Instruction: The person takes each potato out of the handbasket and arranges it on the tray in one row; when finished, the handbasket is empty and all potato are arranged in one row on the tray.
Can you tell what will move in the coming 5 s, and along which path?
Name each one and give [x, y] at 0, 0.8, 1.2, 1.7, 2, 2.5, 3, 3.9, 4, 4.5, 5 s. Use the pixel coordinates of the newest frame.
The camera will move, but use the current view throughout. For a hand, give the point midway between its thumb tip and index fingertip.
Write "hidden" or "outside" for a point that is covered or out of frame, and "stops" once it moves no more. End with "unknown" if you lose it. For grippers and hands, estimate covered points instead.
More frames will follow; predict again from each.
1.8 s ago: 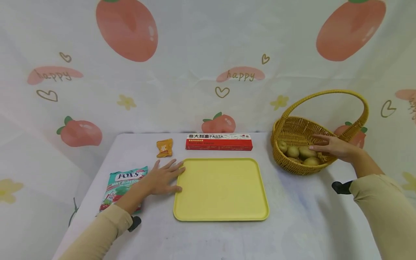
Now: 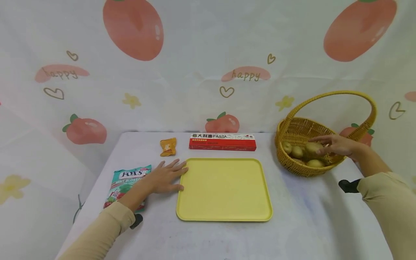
large oval potato: [314, 149] [288, 155] [259, 163] [226, 162] [210, 166] [194, 167] stops
right hand: [312, 147] [286, 155] [256, 165] [221, 164] [205, 167] [191, 166] [192, 166] [282, 150] [291, 147] [312, 151] [312, 157]

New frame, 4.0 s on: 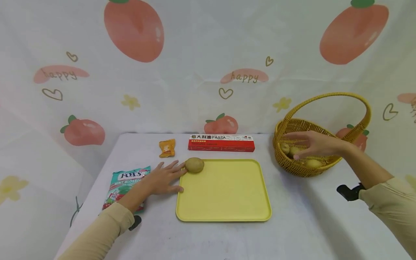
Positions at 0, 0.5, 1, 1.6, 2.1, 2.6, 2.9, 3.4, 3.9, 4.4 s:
medium yellow potato: [313, 164] [313, 164] [313, 164] [312, 163] [313, 161] [312, 146] [296, 143] [260, 150] [232, 162] [213, 166]
right hand: [289, 147] [309, 151] [309, 157] [309, 162] [313, 159] [313, 142] [298, 140] [260, 149] [231, 161] [213, 165]

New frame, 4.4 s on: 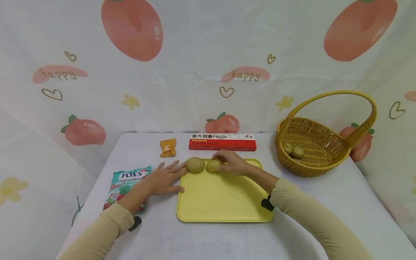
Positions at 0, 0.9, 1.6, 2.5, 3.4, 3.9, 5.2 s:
small round potato: [297, 152] [297, 152] [297, 152] [297, 152] [298, 150] [304, 142] [243, 155]
right hand: [214, 165] [242, 152] [292, 145] [300, 147] [296, 149] [303, 140] [241, 157]

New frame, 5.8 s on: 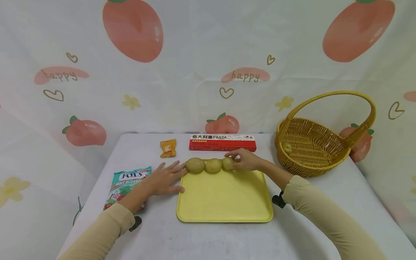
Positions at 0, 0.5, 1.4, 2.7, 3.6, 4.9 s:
small round potato: [287, 148] [287, 148] [287, 148] [289, 148] [296, 142] [240, 166]
right hand: [226, 163] [234, 159] [293, 145] [285, 146] [295, 138] [240, 164]

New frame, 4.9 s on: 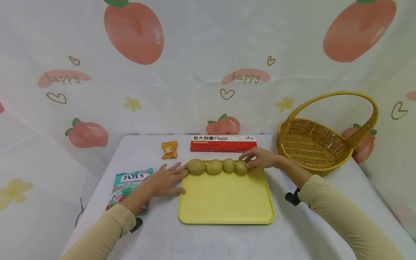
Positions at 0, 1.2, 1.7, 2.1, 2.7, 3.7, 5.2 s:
right hand: [241, 165] [241, 164] [245, 161] [271, 155] [302, 155] [298, 165] [258, 159]

